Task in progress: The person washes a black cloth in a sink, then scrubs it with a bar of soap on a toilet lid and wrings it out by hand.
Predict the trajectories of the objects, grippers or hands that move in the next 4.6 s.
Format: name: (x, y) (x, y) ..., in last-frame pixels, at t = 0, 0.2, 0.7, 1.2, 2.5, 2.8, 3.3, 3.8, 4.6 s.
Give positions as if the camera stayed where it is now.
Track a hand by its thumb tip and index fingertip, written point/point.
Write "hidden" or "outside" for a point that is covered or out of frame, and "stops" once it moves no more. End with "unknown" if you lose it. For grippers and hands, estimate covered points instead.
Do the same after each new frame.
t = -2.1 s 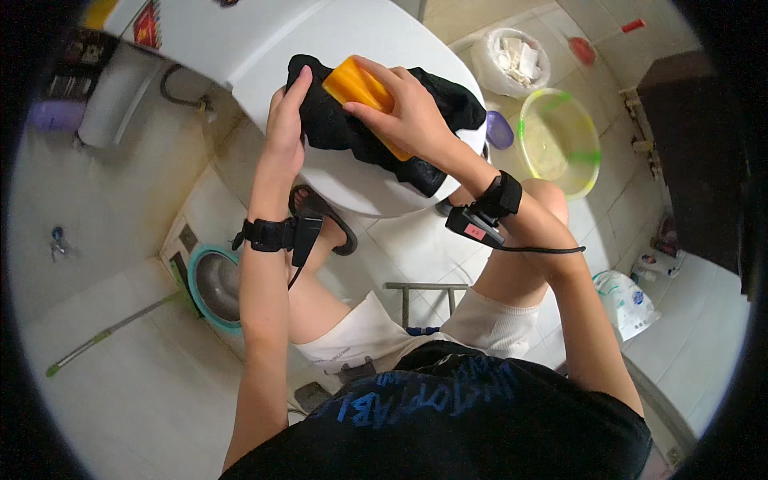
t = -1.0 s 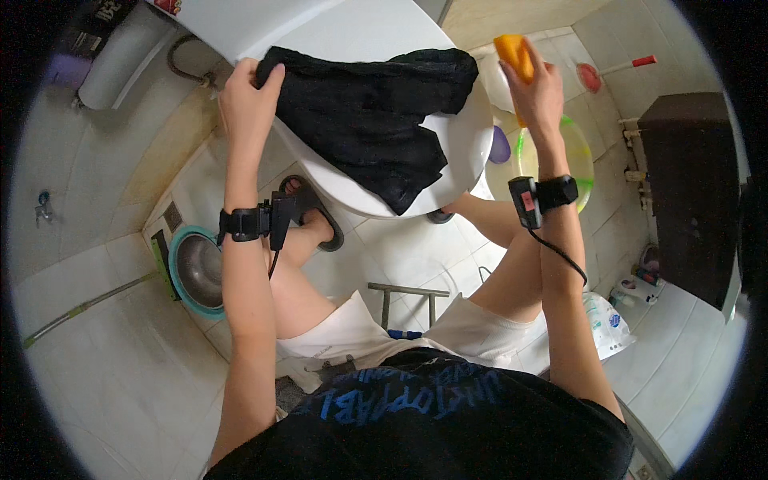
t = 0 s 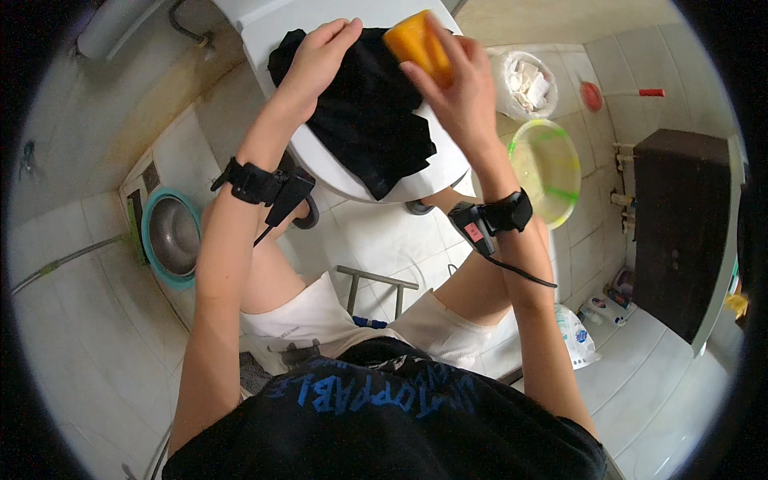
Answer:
black cloth: (366, 108) (354, 107) (332, 90) (340, 88) (411, 53) (449, 50) (446, 50) (386, 21) (407, 65)
orange bar of soap: (418, 48) (364, 49) (421, 18) outside outside stops
left hand: (357, 24)/(360, 45) (330, 36)/(334, 47) (291, 23)/(307, 35) (295, 30)/(289, 45) (394, 27)/(344, 6) (410, 49)/(360, 37) (430, 43)/(444, 51) (380, 20)/(393, 29) (396, 53)/(401, 64)
right hand: (399, 72)/(421, 23) (371, 69)/(383, 21) (432, 27)/outside outside (480, 28)/(454, 17) (520, 34)/(486, 15) (459, 47)/(481, 15) (398, 55)/(421, 21) (400, 59)/(417, 50)

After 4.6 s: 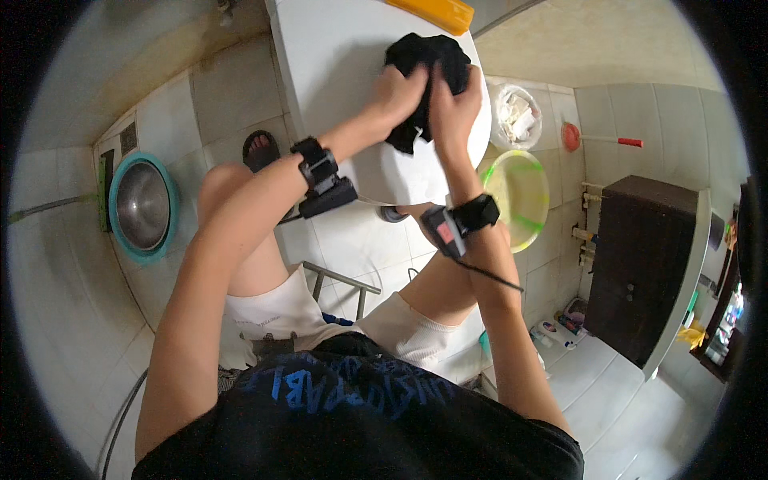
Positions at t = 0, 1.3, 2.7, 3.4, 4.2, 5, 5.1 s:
black cloth: (426, 78) (443, 72) (433, 70) (394, 84) (419, 75) (409, 125) (422, 129)
left hand: (417, 64)/(417, 75) (447, 62)/(421, 55) (411, 37)/(399, 42) (389, 79)/(351, 76) (372, 73)/(372, 55) (424, 51)/(432, 66) (432, 62)/(434, 75)
right hand: (427, 72)/(443, 67) (457, 54)/(482, 49) (489, 56)/(499, 59) (418, 81)/(472, 52) (457, 80)/(453, 68) (433, 42)/(440, 44) (446, 40)/(446, 47)

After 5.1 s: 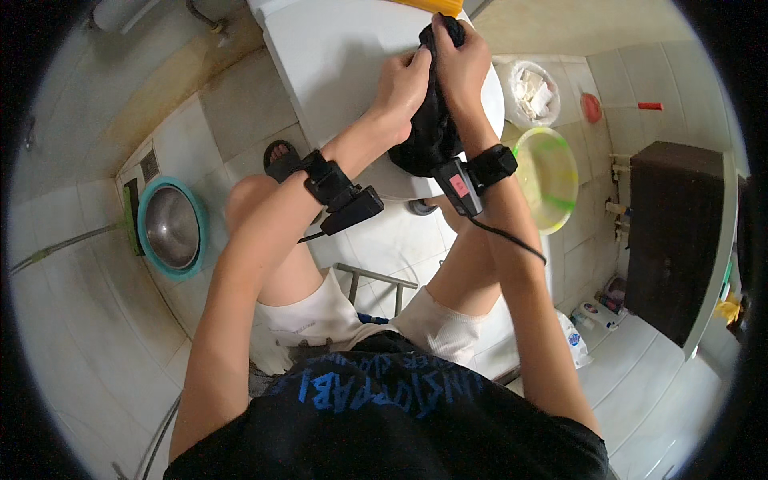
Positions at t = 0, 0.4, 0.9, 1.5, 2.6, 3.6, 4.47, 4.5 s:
black cloth: (428, 118) (427, 126) (418, 131) (421, 102) (414, 135) (410, 127) (414, 119) (411, 116)
left hand: (425, 47)/(431, 60) (425, 52)/(429, 68) (412, 52)/(422, 72) (400, 33)/(414, 54) (427, 46)/(431, 78) (408, 40)/(423, 54) (430, 89)/(414, 71) (422, 74)/(410, 55)
right hand: (433, 23)/(436, 29) (443, 21)/(440, 35) (424, 41)/(425, 46) (480, 20)/(474, 23) (447, 27)/(450, 43) (448, 3)/(443, 11) (494, 8)/(483, 16) (486, 5)/(476, 11)

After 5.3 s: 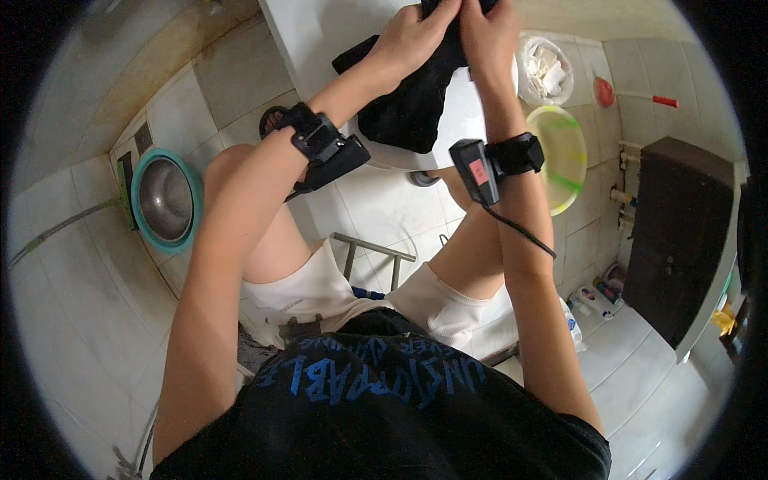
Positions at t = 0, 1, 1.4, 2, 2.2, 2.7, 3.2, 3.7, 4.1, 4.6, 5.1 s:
black cloth: (414, 94) (405, 103) (407, 96) (408, 39) (402, 65) (393, 42) (394, 86) (387, 94) (404, 100) (413, 64) (391, 57)
left hand: outside/(434, 24) (418, 5)/(428, 27) (427, 1)/(441, 23) outside (452, 44)/outside outside (463, 4)/(451, 8) (455, 15)/(451, 30) (436, 11)/(440, 45) outside outside
right hand: outside outside/(456, 0) outside outside outside/(464, 2) (442, 31)/(454, 5) (462, 2)/outside outside/(454, 13) (451, 4)/(443, 24) outside (416, 24)/(429, 35)

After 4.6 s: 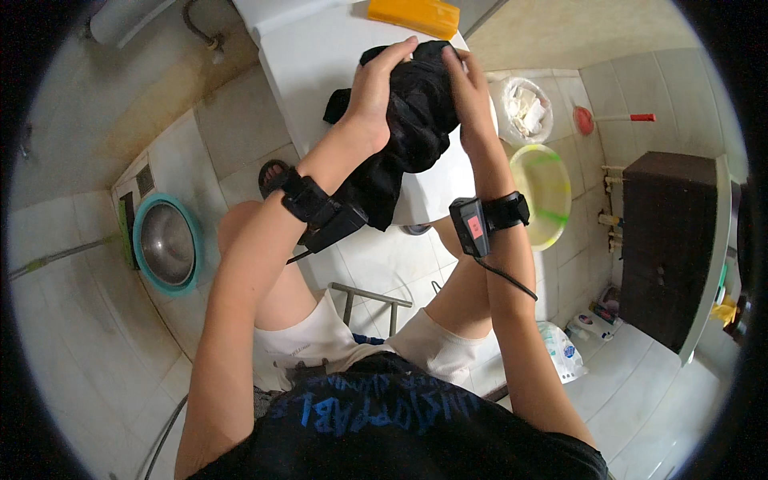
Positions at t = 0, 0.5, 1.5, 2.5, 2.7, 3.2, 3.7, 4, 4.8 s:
black cloth: (406, 126) (386, 120) (395, 164) (410, 131) (393, 159) (398, 159) (407, 150) (408, 142) (390, 130)
left hand: (408, 42)/(413, 56) (360, 25)/(366, 30) (433, 77)/(437, 102) (420, 62)/(421, 72) (401, 64)/(417, 76) (406, 56)/(418, 77) (439, 72)/(447, 89) (452, 74)/(435, 71) (348, 2)/(366, 23)
right hand: (440, 55)/(435, 55) (407, 89)/(418, 97) (443, 59)/(440, 85) (470, 55)/(479, 59) (392, 83)/(410, 86) (405, 75)/(410, 97) (459, 53)/(456, 78) (490, 52)/(473, 66) (411, 89)/(411, 84)

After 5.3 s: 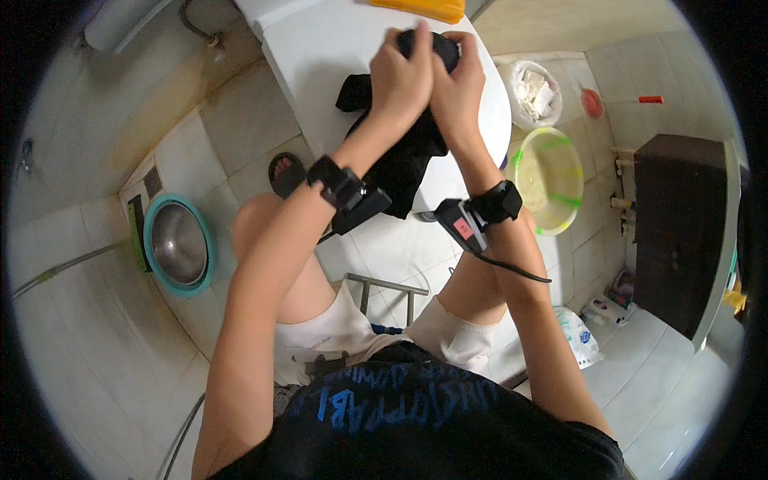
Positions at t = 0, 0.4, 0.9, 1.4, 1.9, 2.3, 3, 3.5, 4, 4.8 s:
black cloth: (406, 144) (409, 148) (414, 139) (418, 150) (417, 154) (403, 150) (422, 123) (407, 106) (463, 93) (446, 108)
left hand: (415, 21)/(409, 40) (422, 62)/(432, 78) (428, 60)/(439, 75) (427, 45)/(426, 43) (440, 40)/(453, 55) (405, 12)/(413, 24) (367, 99)/(361, 85) (333, 9)/outside (399, 40)/(397, 54) (373, 58)/(390, 67)
right hand: (415, 57)/(433, 48) (429, 31)/(433, 51) (479, 22)/(469, 35) (457, 28)/(450, 46) (468, 20)/(472, 38) (407, 55)/(425, 72) (477, 56)/(490, 51) (393, 84)/(397, 66) (406, 53)/(417, 47) (396, 42)/(410, 65)

